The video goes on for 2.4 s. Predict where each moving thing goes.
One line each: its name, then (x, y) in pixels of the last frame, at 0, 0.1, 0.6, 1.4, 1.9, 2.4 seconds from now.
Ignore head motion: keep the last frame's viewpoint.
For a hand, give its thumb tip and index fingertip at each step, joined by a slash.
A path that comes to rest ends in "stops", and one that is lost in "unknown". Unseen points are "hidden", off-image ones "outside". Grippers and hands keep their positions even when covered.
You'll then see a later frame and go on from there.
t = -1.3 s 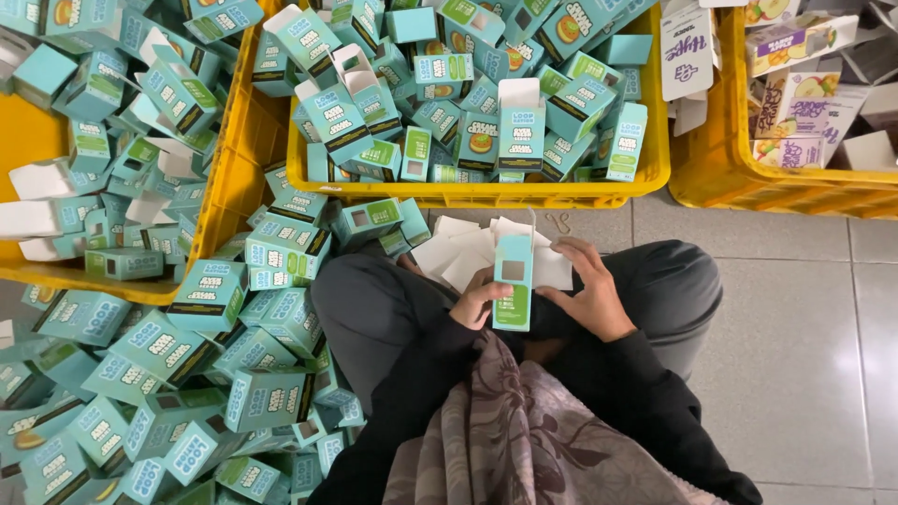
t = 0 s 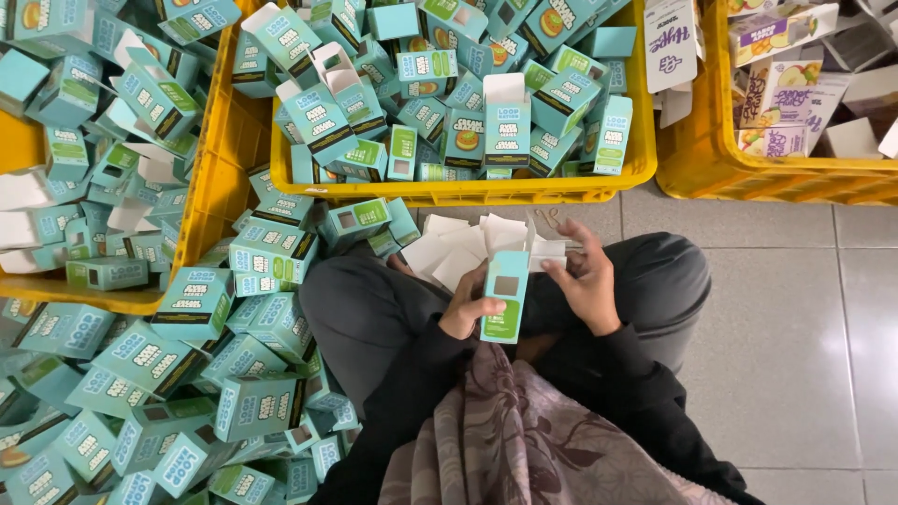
teal and green carton: (505, 295) (504, 295) (517, 286) (506, 238) (505, 247) (501, 258)
white cardboard insert: (549, 254) (548, 254) (555, 252) (610, 233) (558, 259) (529, 263)
left hand: (496, 310)/(508, 271) (495, 308)/(509, 271) (522, 317)/(512, 257) (524, 261)/(483, 208) (535, 268)/(496, 217) (528, 278)/(496, 224)
right hand: (546, 262)/(569, 221) (547, 261)/(556, 233) (552, 262)/(558, 233) (623, 262)/(662, 220) (566, 279)/(580, 248) (518, 274)/(529, 241)

